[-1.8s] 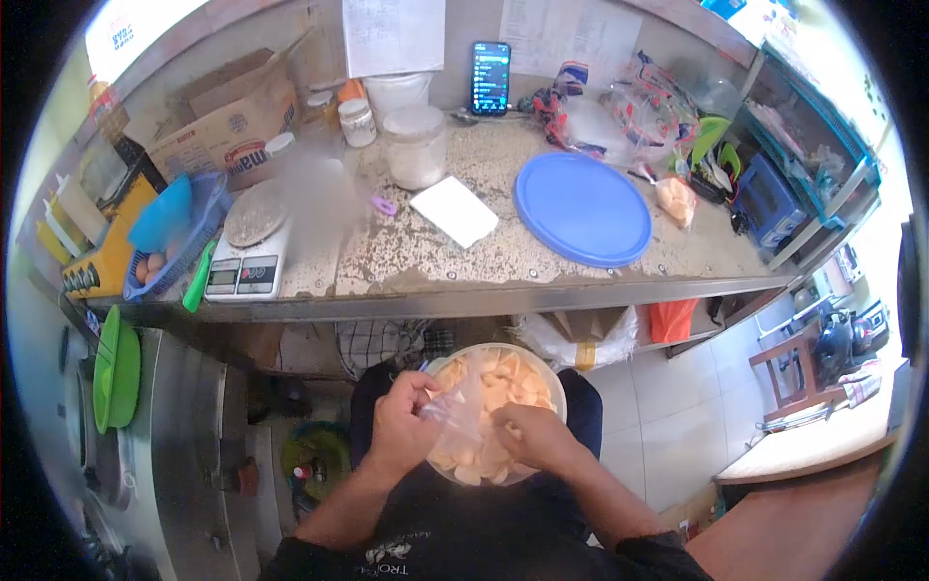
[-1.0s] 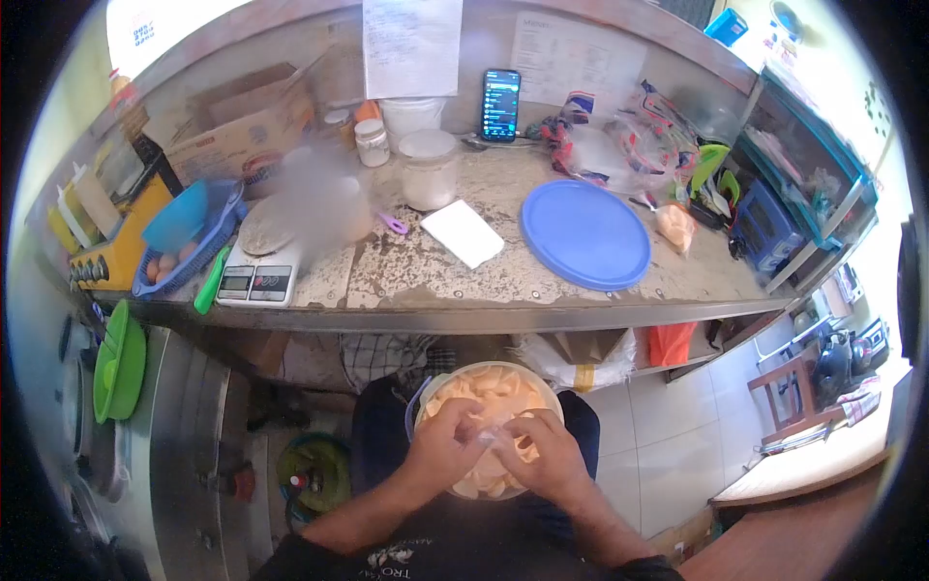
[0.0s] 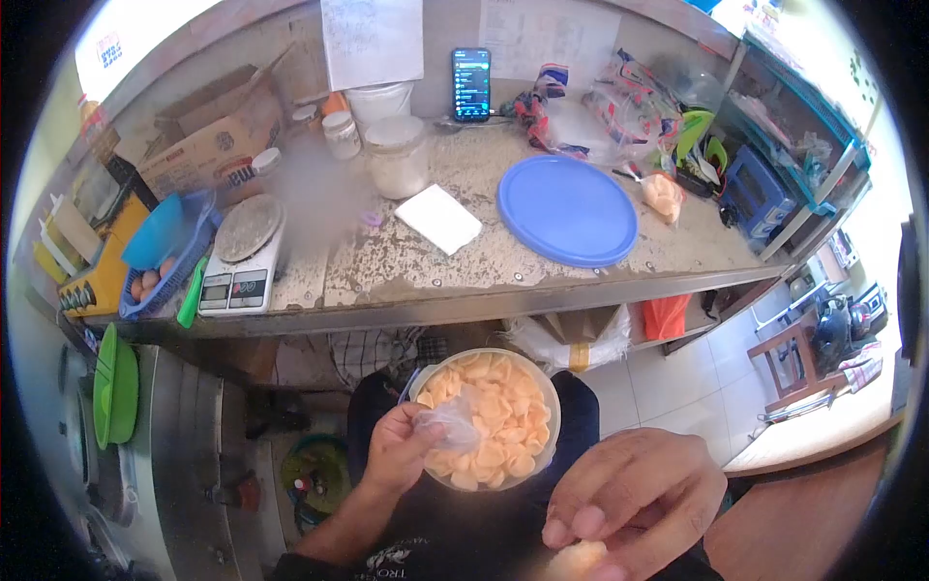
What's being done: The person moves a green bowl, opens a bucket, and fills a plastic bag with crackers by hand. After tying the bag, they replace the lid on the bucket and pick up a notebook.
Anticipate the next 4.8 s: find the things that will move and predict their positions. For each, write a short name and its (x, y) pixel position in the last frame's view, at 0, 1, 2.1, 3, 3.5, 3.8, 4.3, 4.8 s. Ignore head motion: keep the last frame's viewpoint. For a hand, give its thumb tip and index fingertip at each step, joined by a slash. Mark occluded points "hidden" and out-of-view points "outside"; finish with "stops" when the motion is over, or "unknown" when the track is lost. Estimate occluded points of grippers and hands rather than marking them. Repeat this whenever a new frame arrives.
clear plastic bag: (451, 423) (450, 426) (482, 399) (473, 401) (472, 426) (467, 429) (448, 434) (449, 433)
small handful of crackers: hidden hidden (522, 402) (494, 410) (480, 426) (477, 439) (440, 448) (443, 444)
left hand: (435, 426)/(431, 413) (420, 420)/(423, 413) (465, 411)/(466, 391) (467, 411)/(465, 399) (474, 436)/(468, 420) (467, 444)/(463, 426) (431, 446)/(422, 427) (446, 436)/(431, 425)
right hand: outside/(587, 575) (497, 444)/(487, 418) (512, 414)/(514, 393) (495, 422)/(496, 405) (503, 441)/(490, 415) (489, 446)/(482, 419) (482, 392)/(469, 370) (503, 401)/(494, 383)

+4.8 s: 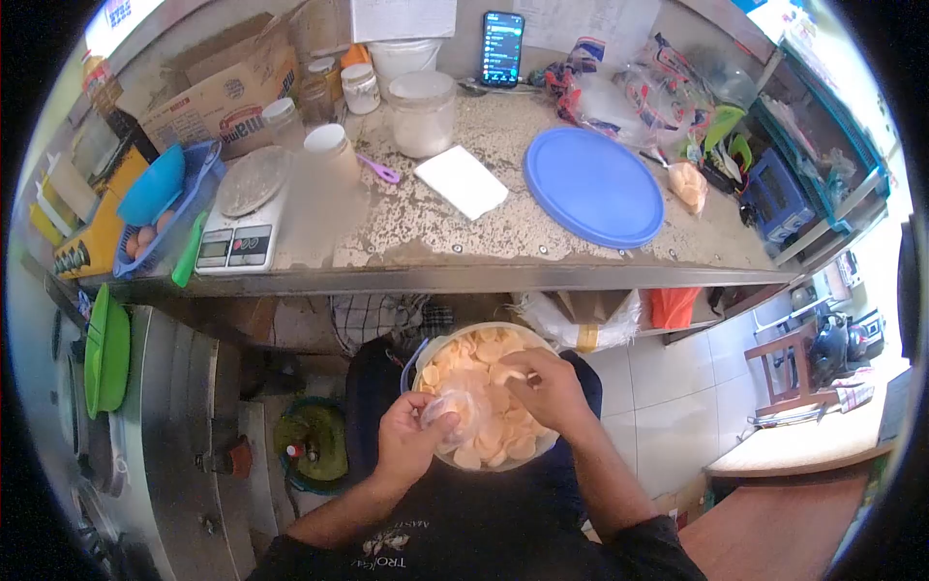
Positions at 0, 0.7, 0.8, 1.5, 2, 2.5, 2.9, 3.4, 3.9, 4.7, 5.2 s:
clear plastic bag: (457, 410) (478, 390) (479, 391) (474, 397) (465, 404) (477, 408) (454, 416) (460, 403) (494, 399) (444, 418) (451, 413)
small handful of crackers: (509, 373) (507, 400) (500, 407) (503, 405) hidden hidden hidden hidden hidden hidden hidden
pale orange cracker: hidden hidden hidden hidden hidden hidden hidden (544, 378) (516, 379) hidden hidden
left hand: (454, 413)/(439, 400) (475, 394)/(473, 383) (477, 391)/(472, 380) (466, 393)/(471, 382) (472, 404)/(463, 389) (457, 399)/(451, 391) (433, 391)/(433, 393) (439, 389)/(441, 382) (476, 393)/(479, 378) (422, 420)/(410, 401) (428, 397)/(423, 392)
right hand: (515, 380)/(508, 360) (511, 401)/(508, 379) (502, 410)/(501, 391) (502, 409)/(496, 391) (491, 431)/(475, 403) (515, 401)/(511, 380) (503, 409)/(504, 397) (534, 385)/(536, 369) (517, 386)/(524, 373) (499, 453)/(490, 426) (514, 417)/(514, 403)

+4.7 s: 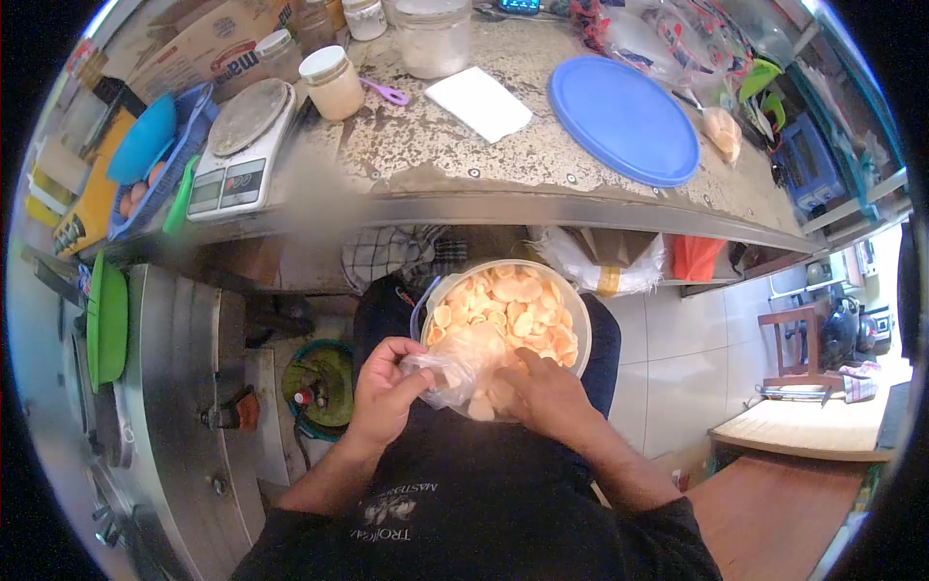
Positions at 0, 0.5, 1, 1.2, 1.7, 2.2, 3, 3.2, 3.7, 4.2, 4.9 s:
clear plastic bag: (456, 366) (465, 360) (503, 362) (504, 371) (513, 344) (545, 338) (576, 290) (576, 284) (545, 257) stops
plastic bucket of crackers: (507, 338) (507, 338) (507, 338) (507, 338) (507, 338) (499, 340) (503, 302) (503, 301) (501, 288) (491, 255) (492, 267)
pale orange cracker: hidden (529, 363) (538, 347) (537, 351) (527, 329) hidden hidden hidden hidden hidden hidden
left hand: (432, 368)/(419, 346) (439, 342)/(433, 336) (480, 330)/(480, 327) (483, 331)/(485, 328) (478, 334)/(475, 321) (442, 378)/(422, 341) (431, 324)/(417, 303) (430, 315)/(418, 298) (432, 303)/(426, 279) (436, 248)/(421, 215) (443, 292)/(416, 241)
right hand: (513, 404)/(505, 373) (532, 365)/(533, 349) (524, 363)/(526, 334) (521, 370)/(519, 337) (529, 354)/(535, 316) (547, 348)/(549, 329) (577, 331)/(600, 295) (575, 331)/(603, 290) (563, 314)/(594, 270) (549, 257)/(576, 223) (631, 256)/(661, 222)

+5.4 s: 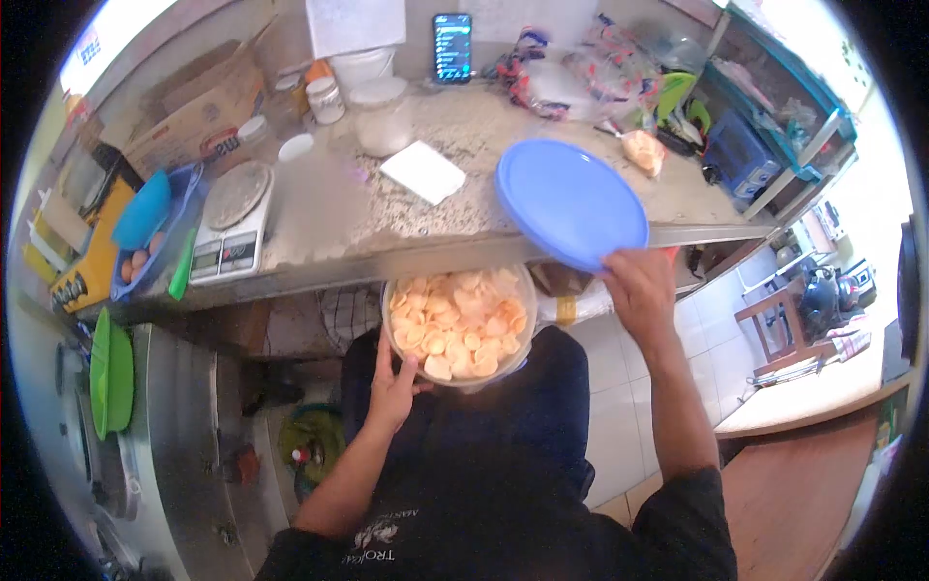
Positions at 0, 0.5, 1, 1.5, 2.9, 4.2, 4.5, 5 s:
plastic bucket of crackers: (459, 320) (446, 323) (452, 344) (470, 361) (602, 370) (639, 365) (628, 365) (628, 369)
round blue lid: (572, 205) (518, 376) (482, 347) (472, 352) (635, 336) (671, 343) (657, 342) (656, 350)
left hand: (414, 353)/(390, 322) (410, 356)/(391, 319) (407, 365)/(391, 333) (415, 381)/(387, 350) (620, 280)/(606, 225) (664, 445)/(697, 412) (655, 430)/(687, 403) (642, 446)/(682, 415)
right hand: (605, 270)/(611, 258) (550, 457)/(543, 452) (521, 419)/(515, 413) (519, 399)/(524, 374) (707, 338)/(701, 320) (674, 250)/(674, 259) (677, 260)/(678, 267) (679, 450)/(686, 399)

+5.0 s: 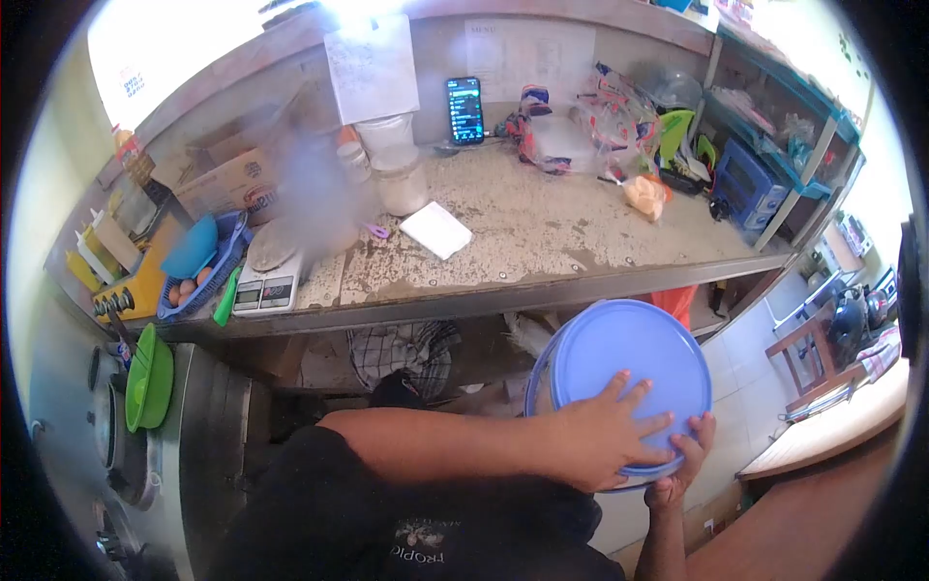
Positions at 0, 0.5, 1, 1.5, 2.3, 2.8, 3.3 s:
plastic bucket of crackers: (602, 404) (611, 414) (620, 416) (615, 417) (645, 414) (630, 419) (652, 383)
round blue lid: (633, 386) (641, 382) (654, 381) (654, 389) (650, 411) (642, 415) (656, 379)
white notebook with red clip: (372, 70) (372, 70) (372, 70) (372, 70) (368, 70) (459, 143) (502, 211)
left hand: (622, 479)/(664, 450) (674, 309)/(665, 301) (649, 283)/(631, 286) (626, 276)/(608, 273) (340, 71)/(336, 73) (396, 132)/(390, 134) (476, 204)/(470, 195)
right hand: (662, 485)/(675, 436) (656, 293)/(655, 292) (669, 301)/(672, 318) (694, 317)/(698, 323) (684, 410)/(689, 421) (659, 437)/(651, 450) (717, 310)/(722, 303)

